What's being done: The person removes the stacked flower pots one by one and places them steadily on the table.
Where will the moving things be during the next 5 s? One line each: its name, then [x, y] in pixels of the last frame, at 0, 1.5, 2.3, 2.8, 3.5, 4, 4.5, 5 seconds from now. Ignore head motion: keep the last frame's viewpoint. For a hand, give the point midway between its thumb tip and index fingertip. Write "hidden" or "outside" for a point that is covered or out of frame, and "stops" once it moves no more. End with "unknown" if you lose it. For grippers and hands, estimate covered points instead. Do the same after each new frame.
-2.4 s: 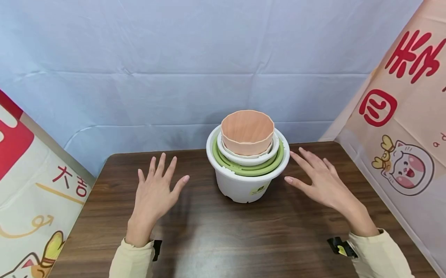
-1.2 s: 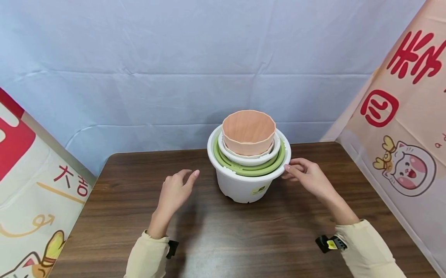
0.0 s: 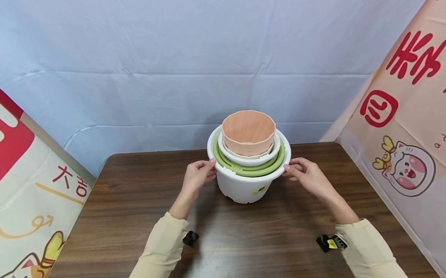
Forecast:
right hand: [290, 165] [293, 158] [287, 137] [280, 134] [277, 132] [280, 133] [282, 131] [285, 125]

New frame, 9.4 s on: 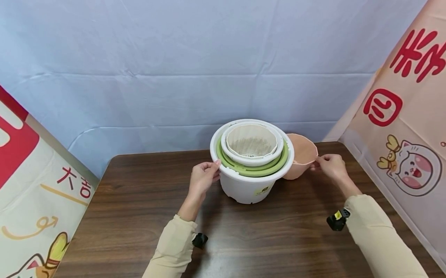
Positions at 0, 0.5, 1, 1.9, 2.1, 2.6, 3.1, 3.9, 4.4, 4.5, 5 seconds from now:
right hand: [320, 159] [312, 158] [314, 153] [307, 142] [306, 140] [298, 136] [287, 136] [280, 138] stops

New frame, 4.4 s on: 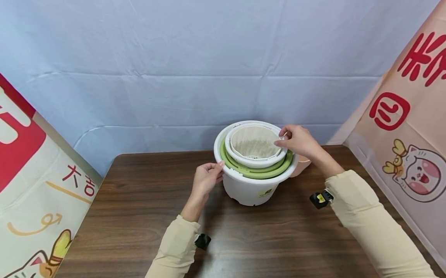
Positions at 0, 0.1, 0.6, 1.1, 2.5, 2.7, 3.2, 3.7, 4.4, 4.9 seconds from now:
cream faceted flower pot: [256, 144] [256, 144] [256, 144] [256, 144] [257, 143] [258, 143] [259, 140] [259, 140] [261, 138] [265, 134]
right hand: [282, 140] [283, 140] [282, 141] [285, 141] [288, 137] [288, 136] [288, 136] [288, 137] [291, 135] [297, 130]

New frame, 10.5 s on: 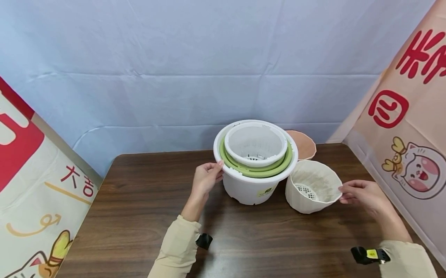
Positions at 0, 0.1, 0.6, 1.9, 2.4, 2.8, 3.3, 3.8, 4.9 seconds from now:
right hand: [345, 188] [346, 187] [348, 178] [315, 154] [303, 145] [298, 141] [291, 140] [289, 143] [288, 144]

